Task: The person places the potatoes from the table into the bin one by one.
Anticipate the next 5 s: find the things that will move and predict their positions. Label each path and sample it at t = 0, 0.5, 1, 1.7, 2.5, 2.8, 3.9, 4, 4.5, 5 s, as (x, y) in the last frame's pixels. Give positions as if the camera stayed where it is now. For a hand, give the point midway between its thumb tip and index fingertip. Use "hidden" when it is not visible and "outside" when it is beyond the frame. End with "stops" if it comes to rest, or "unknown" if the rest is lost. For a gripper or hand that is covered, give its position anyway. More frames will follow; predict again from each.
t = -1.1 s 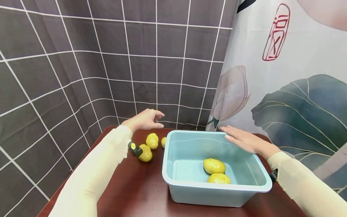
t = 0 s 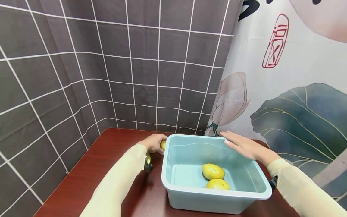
large yellow potato: (163, 145) (163, 146) (163, 145) (162, 150) (157, 163) (155, 170) (151, 180) stops
left hand: (169, 149) (168, 151) (168, 148) (165, 153) (158, 166) (154, 172) (153, 181) stops

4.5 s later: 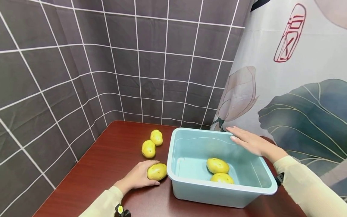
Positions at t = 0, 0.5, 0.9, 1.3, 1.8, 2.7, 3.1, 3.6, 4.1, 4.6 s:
large yellow potato: (157, 172) (156, 171) (154, 165) (154, 160) (153, 154) (166, 144) (181, 142) (202, 138) (219, 137) (222, 147)
left hand: (161, 174) (160, 173) (159, 166) (158, 162) (158, 156) (171, 147) (186, 144) (207, 139) (223, 138) (226, 149)

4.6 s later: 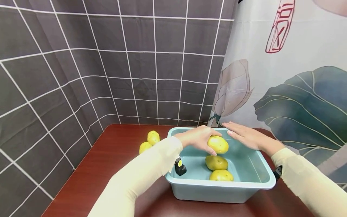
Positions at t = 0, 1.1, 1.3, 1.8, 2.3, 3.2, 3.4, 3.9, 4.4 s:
large yellow potato: (218, 145) (212, 156) (212, 157) (211, 159) (206, 166) (201, 173) stops
left hand: (222, 146) (215, 159) (215, 160) (215, 161) (215, 160) (216, 157) (216, 157) (217, 156) (218, 154)

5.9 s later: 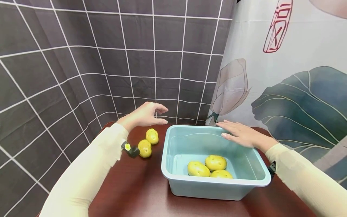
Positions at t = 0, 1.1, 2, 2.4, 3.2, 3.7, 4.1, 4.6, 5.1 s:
yellow potato: (144, 149) (144, 149) (147, 149) (148, 149) (147, 150) (146, 150) (146, 147) (146, 143) (147, 140)
left hand: (169, 117) (142, 143) (149, 147) (150, 147) (149, 150) (149, 150) (148, 147) (149, 143) (151, 140)

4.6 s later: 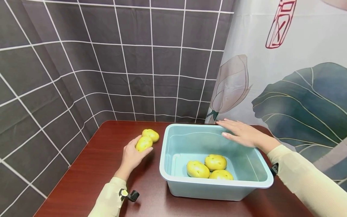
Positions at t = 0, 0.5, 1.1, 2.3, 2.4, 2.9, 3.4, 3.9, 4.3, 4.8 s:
yellow potato: (144, 144) (145, 141) (149, 140) (171, 136) (174, 134) (188, 136) (201, 136) (204, 140) (204, 145) (202, 147)
left hand: (148, 142) (150, 139) (154, 138) (178, 137) (180, 136) (195, 136) (207, 137) (210, 141) (208, 146) (207, 149)

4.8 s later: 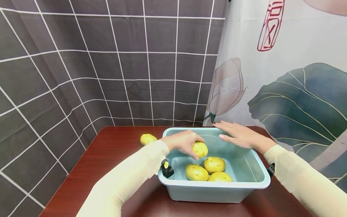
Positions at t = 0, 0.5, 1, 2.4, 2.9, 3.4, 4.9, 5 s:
yellow potato: (199, 149) (199, 153) (195, 160) stops
left hand: (204, 151) (204, 155) (202, 156) (201, 135) (182, 128) (158, 126) (155, 140) (156, 140)

